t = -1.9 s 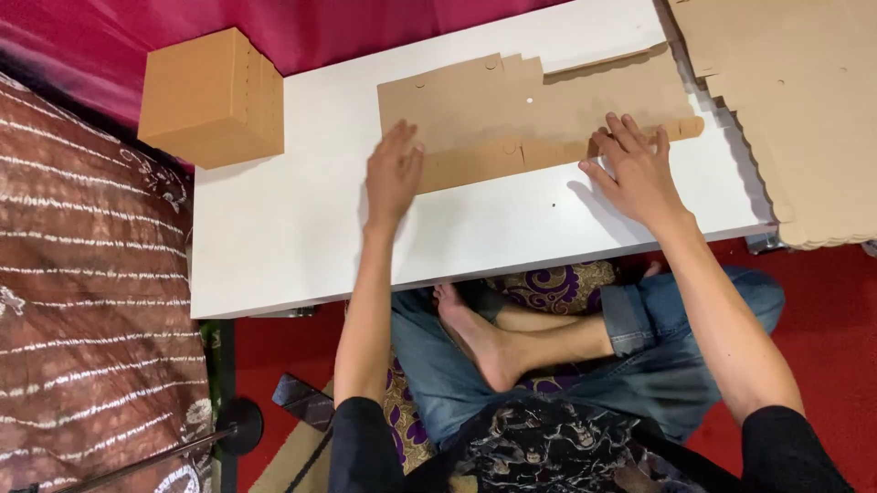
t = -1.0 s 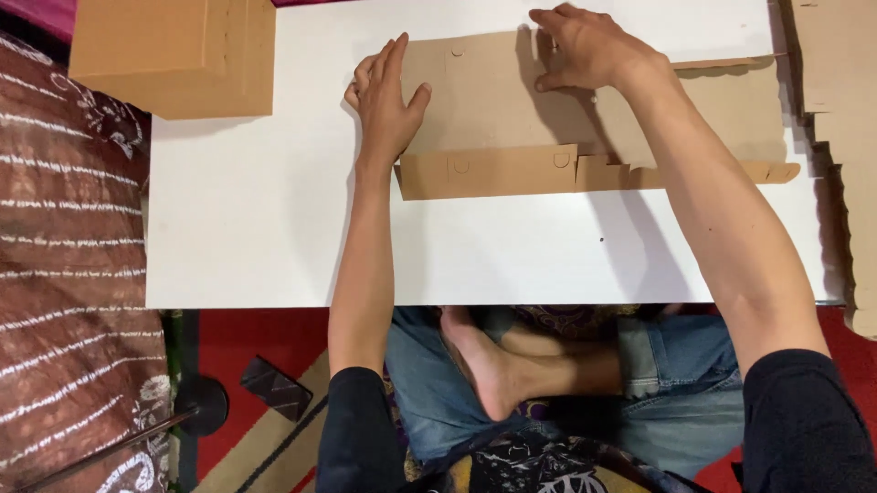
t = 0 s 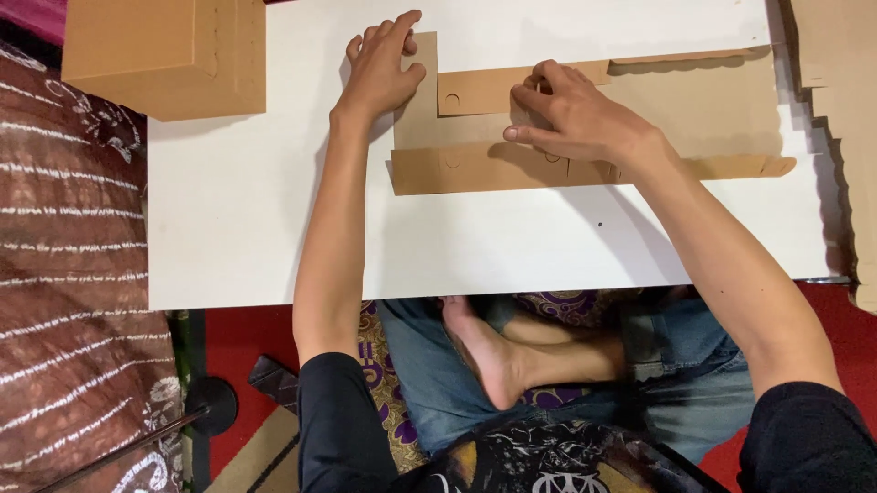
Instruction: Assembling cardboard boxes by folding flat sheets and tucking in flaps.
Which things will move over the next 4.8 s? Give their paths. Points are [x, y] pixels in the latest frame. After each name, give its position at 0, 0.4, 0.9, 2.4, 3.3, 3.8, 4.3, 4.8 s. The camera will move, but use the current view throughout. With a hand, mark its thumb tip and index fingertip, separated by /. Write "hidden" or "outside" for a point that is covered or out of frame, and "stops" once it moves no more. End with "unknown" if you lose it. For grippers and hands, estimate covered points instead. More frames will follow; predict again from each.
brown die-cut cardboard box blank: [586, 120] [586, 117] [594, 118] [613, 122] [612, 118] [611, 117] [605, 120] [600, 123]
left hand: [410, 71]/[420, 22] [405, 47]/[420, 22] [412, 47]/[411, 60] [415, 74]/[403, 31] [491, 127]/[462, 73] [457, 122]/[438, 74] [454, 127]/[438, 76] [464, 124]/[438, 74]
right hand: [509, 133]/[519, 118] [503, 145]/[514, 107] [513, 152]/[521, 110] [524, 157]/[527, 104] [493, 118]/[532, 56] [499, 117]/[528, 60] [437, 127]/[462, 66] [475, 114]/[518, 57]

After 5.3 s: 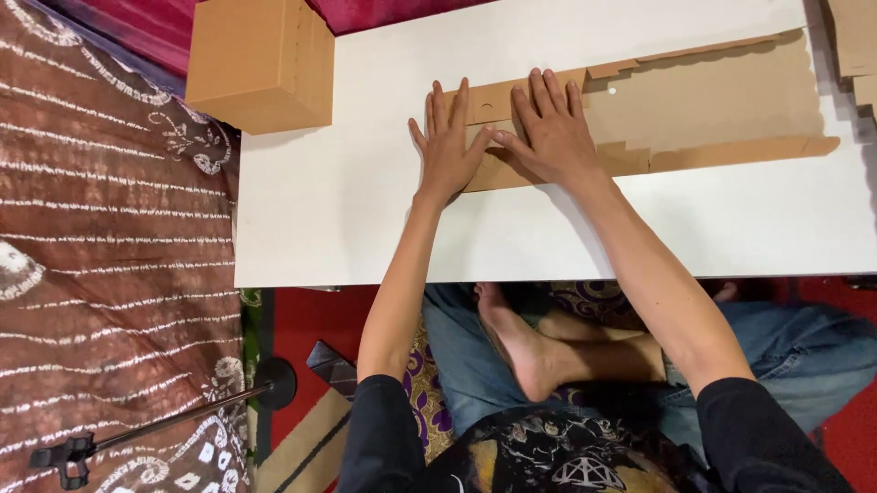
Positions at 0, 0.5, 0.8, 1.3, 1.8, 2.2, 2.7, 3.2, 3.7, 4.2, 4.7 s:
brown die-cut cardboard box blank: [619, 120] [620, 114] [627, 118] [643, 117] [650, 114] [651, 115] [659, 128] [654, 120] [657, 114] [664, 110] [652, 100]
left hand: [488, 124]/[465, 81] [427, 117]/[429, 89] [440, 106]/[450, 98] [477, 86]/[490, 72] [479, 84]/[509, 56] [485, 78]/[499, 62] [500, 75]/[491, 33] [474, 168]/[475, 157] [498, 190]/[492, 186] [504, 171]/[512, 174] [501, 158]/[501, 170]
right hand: [495, 132]/[516, 87] [506, 134]/[528, 120] [503, 130]/[523, 85] [497, 130]/[518, 90] [530, 189]/[541, 141] [543, 181]/[548, 177] [543, 189]/[547, 194] [544, 195]/[552, 198] [547, 197]/[547, 198] [547, 181]/[546, 181] [520, 173]/[521, 183]

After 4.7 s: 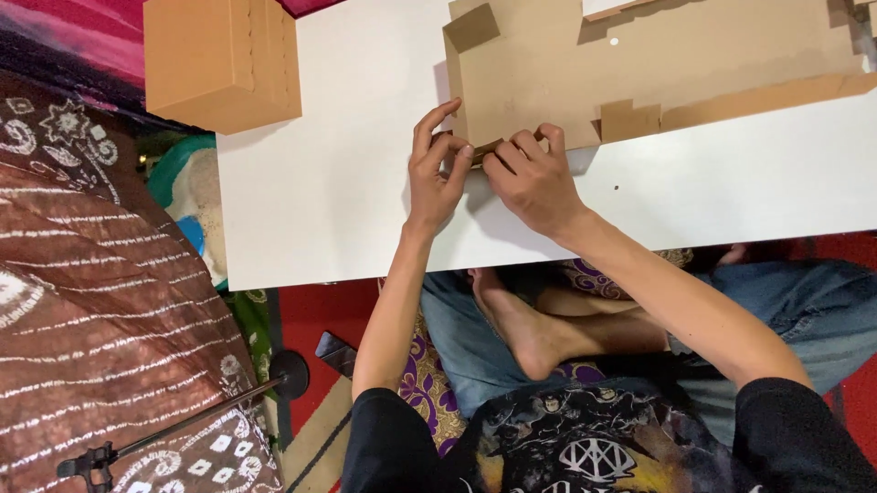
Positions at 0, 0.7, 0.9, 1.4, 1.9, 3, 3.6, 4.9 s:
brown die-cut cardboard box blank: [628, 66] [592, 54] [587, 48] [585, 51] [594, 48] [596, 50] [599, 50] [605, 43]
left hand: [469, 145]/[471, 156] [438, 139]/[439, 159] [447, 137]/[448, 151] [446, 143]/[454, 151] [448, 148]/[457, 154] [459, 152]/[465, 154] [465, 151]/[469, 151] [479, 156]/[475, 154]
right hand: [493, 156]/[495, 167] [468, 149]/[476, 158] [476, 154]/[481, 163] [476, 146]/[477, 162] [486, 145]/[478, 157] [487, 149]/[481, 160] [488, 143]/[486, 158] [489, 148]/[492, 143]

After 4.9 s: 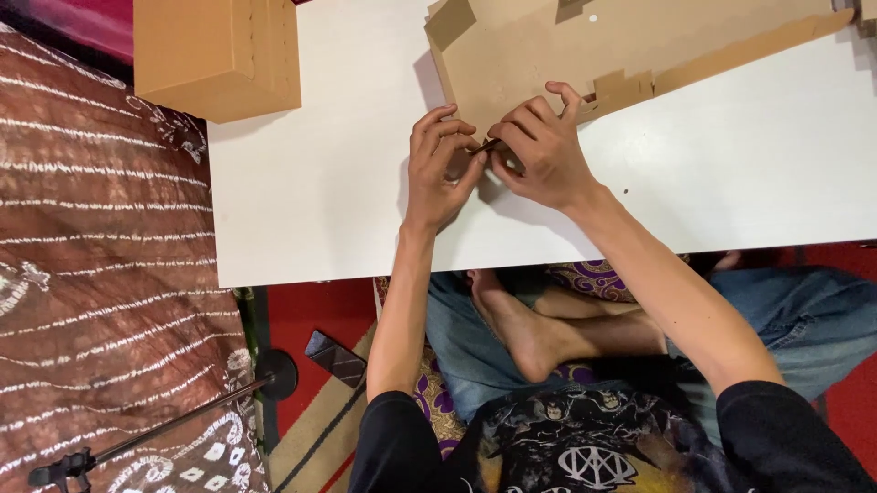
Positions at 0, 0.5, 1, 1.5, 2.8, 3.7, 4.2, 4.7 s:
brown die-cut cardboard box blank: [611, 41] [613, 43] [612, 43] [613, 43] [613, 46] [593, 37] [541, 29] [520, 31]
left hand: [482, 150]/[478, 147] [478, 149]/[477, 148] [476, 148]/[480, 149] [480, 147]/[481, 148] [471, 141]/[474, 149] [554, 112]/[550, 109] [534, 107]/[533, 93] [531, 96]/[546, 69]
right hand: [491, 143]/[494, 138] [499, 139]/[499, 141] [501, 138]/[498, 142] [499, 138]/[500, 146] [509, 127]/[514, 132] [635, 78]/[631, 78] [579, 73]/[573, 82] [558, 104]/[556, 90]

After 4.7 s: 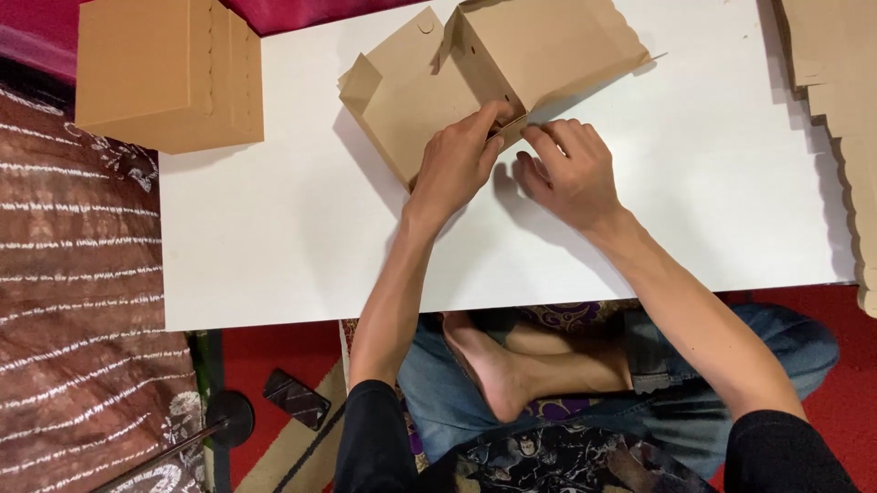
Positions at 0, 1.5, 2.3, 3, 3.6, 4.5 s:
brown die-cut cardboard box blank: [488, 79] [497, 79] [500, 76] [491, 80] [491, 85] [501, 91]
left hand: [500, 142]/[514, 118] [507, 135]/[520, 126] [519, 136]/[524, 132] [516, 134]/[516, 139] [517, 152]/[515, 143] [501, 157]/[504, 166]
right hand: [525, 149]/[523, 136] [534, 133]/[529, 139] [536, 133]/[533, 139] [533, 134]/[528, 137] [538, 137]/[527, 128] [535, 152]/[531, 157]

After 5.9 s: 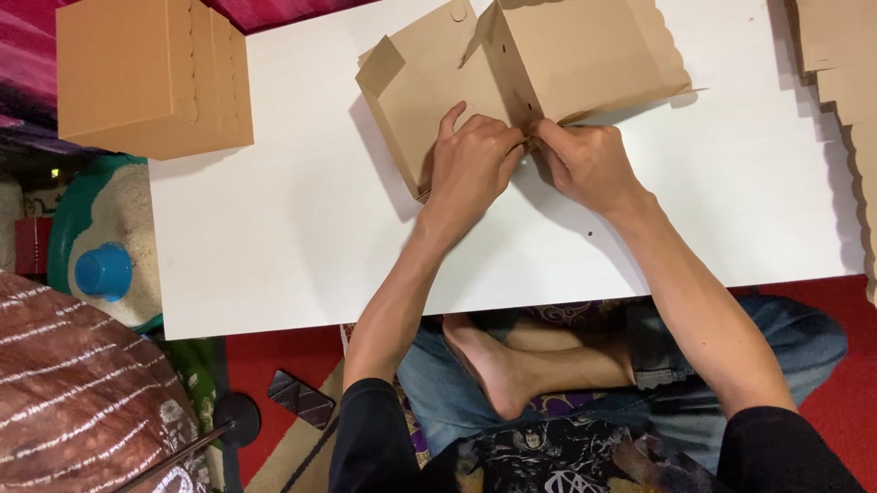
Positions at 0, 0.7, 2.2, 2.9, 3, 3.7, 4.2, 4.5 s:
brown die-cut cardboard box blank: [515, 75] [517, 74] [520, 77] [534, 74] [534, 73] [551, 75] [583, 81] [586, 81]
left hand: [517, 150]/[514, 154] [522, 145]/[517, 151] [522, 154]/[520, 153] [361, 68]/[379, 74] [362, 69]/[385, 79] [412, 83]/[417, 86] [446, 91]/[456, 91] [440, 89]/[442, 78]
right hand: [545, 137]/[542, 148] [553, 139]/[548, 146] [549, 145]/[552, 153] [571, 120]/[585, 146] [571, 119]/[585, 145] [571, 122]/[564, 136] [602, 116]/[589, 132] [591, 120]/[580, 141]

